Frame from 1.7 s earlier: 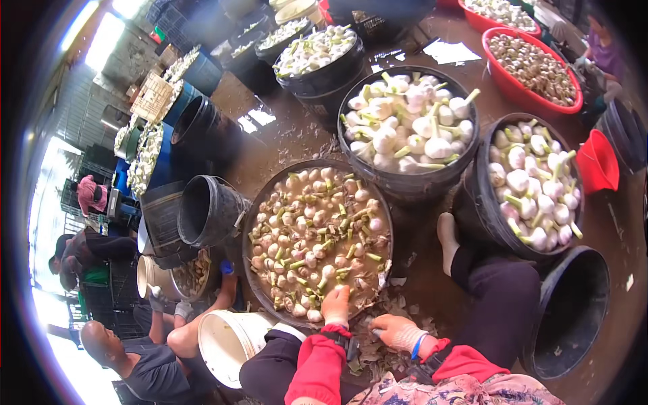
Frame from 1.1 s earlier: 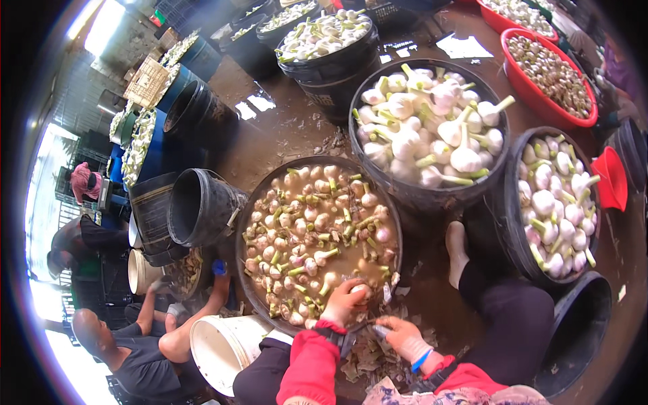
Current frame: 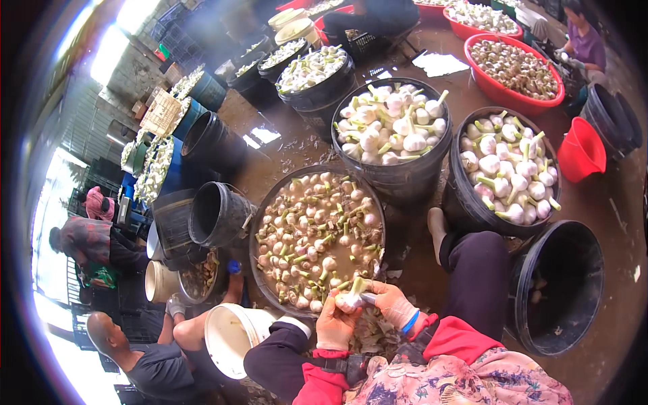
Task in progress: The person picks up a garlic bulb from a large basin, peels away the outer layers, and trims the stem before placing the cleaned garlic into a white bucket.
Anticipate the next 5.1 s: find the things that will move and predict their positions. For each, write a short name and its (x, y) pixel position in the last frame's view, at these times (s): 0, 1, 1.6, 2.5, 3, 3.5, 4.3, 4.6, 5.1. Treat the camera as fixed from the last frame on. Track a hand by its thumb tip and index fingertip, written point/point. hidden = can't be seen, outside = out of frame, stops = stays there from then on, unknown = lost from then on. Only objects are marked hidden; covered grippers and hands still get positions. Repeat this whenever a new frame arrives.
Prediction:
small knife: (369, 298) (369, 303) (366, 310) (362, 308) (378, 318) (372, 318) (366, 304) (367, 309) (368, 300)
garlic bulb: (349, 301) (353, 312) (355, 325) (344, 311) (444, 271) hidden hidden hidden hidden
left hand: (330, 299)/(337, 290) (347, 313)/(344, 298) (356, 330)/(354, 306) (328, 308)/(338, 306) (431, 267)/(437, 260) (344, 283)/(338, 275) (355, 313)/(354, 298) (367, 321)/(357, 292) (333, 305)/(342, 297)
right hand: (361, 298)/(355, 286) (362, 303)/(358, 298) (363, 311)/(355, 305) (356, 310)/(356, 306) (378, 318)/(377, 316) (375, 319)/(366, 314) (364, 301)/(361, 292) (360, 306)/(354, 299) (361, 299)/(356, 287)

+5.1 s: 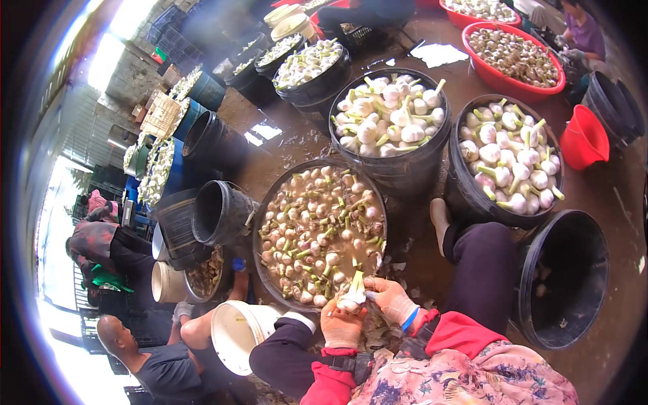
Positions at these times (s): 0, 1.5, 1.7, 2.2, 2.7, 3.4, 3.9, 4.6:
small knife: (370, 295) (376, 294) (390, 284) (367, 301) (383, 283) (377, 310) (375, 299) (374, 294)
garlic bulb: (351, 300) (357, 307) (356, 326) (352, 311) (333, 311) hidden hidden hidden
left hand: (334, 301)/(343, 292) (339, 298)/(350, 296) (344, 314)/(355, 307) (337, 305)/(339, 300) (314, 315)/(323, 305) (327, 274)/(331, 275) (366, 239)/(354, 234) (355, 199)/(344, 201)
right hand: (362, 293)/(357, 281) (370, 292)/(367, 289) (386, 286)/(383, 281) (361, 300)/(357, 292) (379, 308)/(374, 298) (372, 311)/(373, 305) (372, 298)/(373, 295) (368, 292)/(368, 290)

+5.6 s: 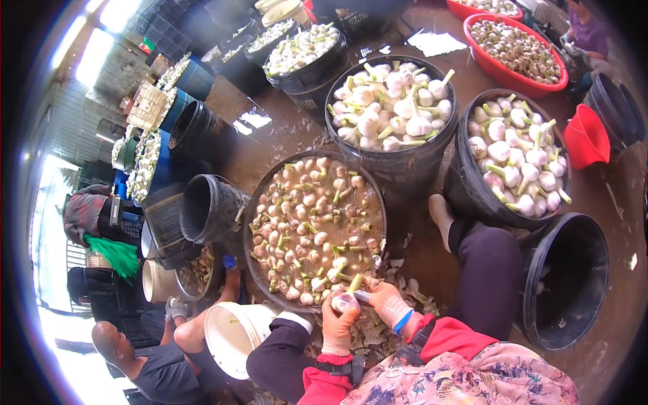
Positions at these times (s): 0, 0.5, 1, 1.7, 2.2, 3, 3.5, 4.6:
small knife: (361, 296) (375, 294) (370, 292) (362, 311) (370, 312) (381, 315) (377, 309) (366, 302)
garlic bulb: (344, 302) (356, 302) (356, 299) (337, 302) (328, 326) (287, 315) hidden hidden
left hand: (355, 309)/(341, 294) (340, 303)/(353, 295) (374, 305)/(342, 289) (326, 296)/(331, 289) (310, 318)/(324, 313) (278, 317)/(290, 308) (327, 244)/(330, 241) (374, 313)/(367, 296)
right hand: (356, 294)/(352, 281) (367, 292)/(361, 277) (366, 289)/(362, 281) (357, 310)/(353, 305) (391, 299)/(388, 291) (384, 316)/(375, 313) (377, 311)/(373, 306) (362, 302)/(357, 290)

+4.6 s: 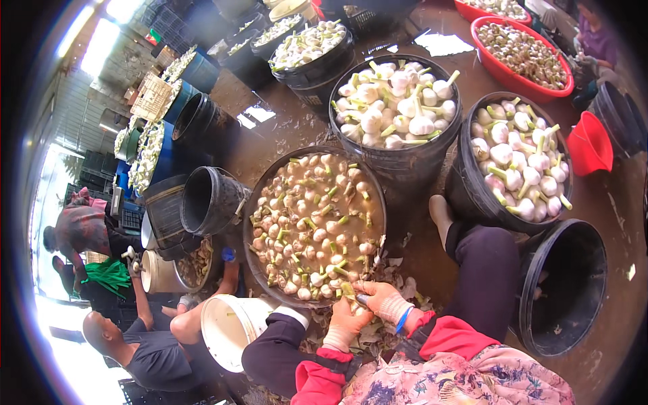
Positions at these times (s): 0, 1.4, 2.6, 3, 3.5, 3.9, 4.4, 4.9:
small knife: (362, 299) (371, 283) hidden (364, 291) (363, 299) (374, 279) (370, 305) (377, 297)
garlic bulb: (356, 304) (355, 295) (329, 318) (354, 306) (333, 310) (328, 301) (204, 333) hidden
left hand: (370, 310)/(363, 293) (351, 297)/(358, 290) (318, 314)/(326, 308) (340, 303)/(346, 298) (319, 312)/(331, 298) (309, 309)/(329, 302) (216, 325)/(226, 309) (320, 224)/(311, 222)
right hand: (358, 298)/(354, 287) (367, 280)/(360, 272) (389, 272)/(388, 263) (359, 291)/(356, 281) (362, 298)/(357, 283) (369, 280)/(366, 275) (374, 313)/(367, 302) (377, 296)/(373, 289)

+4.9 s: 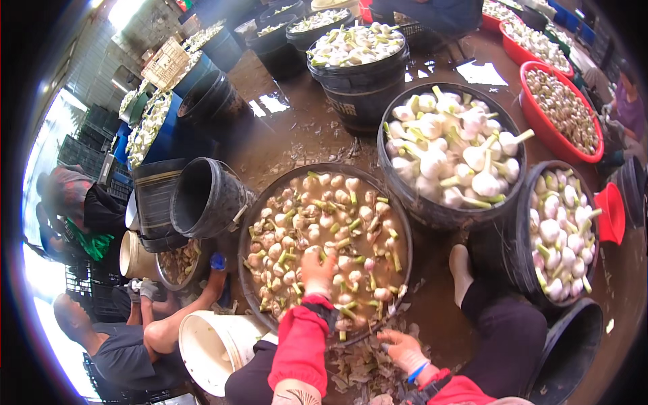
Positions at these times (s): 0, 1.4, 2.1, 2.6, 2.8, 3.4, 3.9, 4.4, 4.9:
small knife: (386, 346) (384, 342) (371, 341) (375, 347) (382, 357) (381, 359) (374, 365) (387, 338) (372, 361)
garlic bulb: hidden hidden (337, 331) (363, 359) (360, 361) (361, 361) (351, 363) (361, 384) (355, 358)
left hand: (335, 255)/(324, 249) (358, 206)/(349, 196) (337, 339)/(335, 323) (375, 368)/(351, 358) (360, 375)/(354, 356) (349, 361)/(358, 344) (357, 367)/(344, 345) (350, 395)/(359, 364) (340, 348)/(352, 346)
right hand: (386, 345)/(382, 336) (382, 337)/(379, 335) (369, 337)/(370, 327) (369, 347)/(366, 332) (375, 353)/(370, 339) (378, 359)/(374, 347) (367, 365)/(361, 354) (390, 341)/(382, 336) (374, 364)/(368, 348)

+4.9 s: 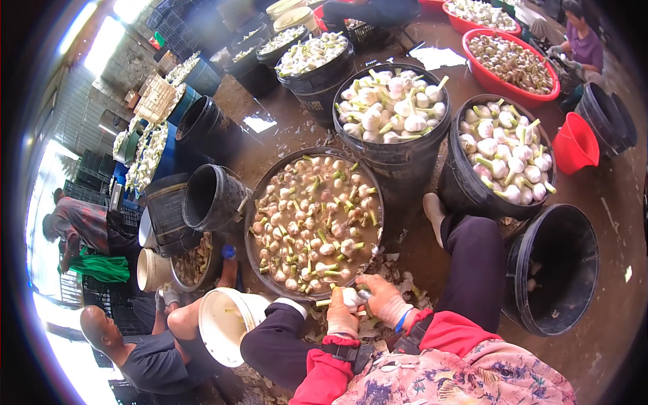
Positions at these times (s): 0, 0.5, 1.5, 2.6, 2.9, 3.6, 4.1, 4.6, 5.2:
small knife: (363, 295) (363, 292) (361, 287) (372, 294) (374, 292) (379, 286) (371, 288) (373, 280) (372, 279)
garlic bulb: (349, 298) (354, 298) (361, 306) (304, 293) (207, 319) hidden hidden hidden hidden
garlic bulb: hidden hidden hidden hidden hidden (355, 252) (363, 293) (353, 285) (351, 283)
left hand: (334, 288)/(346, 288) (339, 290)/(350, 289) (366, 310)/(355, 287) (288, 290)/(304, 284) (218, 313)/(230, 291) (359, 257)/(357, 252) (376, 302)/(361, 277) (339, 286)/(349, 277) (326, 278)/(345, 277)
right hand: (366, 297)/(357, 282) (365, 305)/(359, 277) (360, 291)/(355, 278) (370, 296)/(370, 294) (374, 305)/(367, 303) (375, 287)/(373, 279) (367, 286)/(365, 273) (368, 281)/(363, 265) (366, 276)/(363, 267)

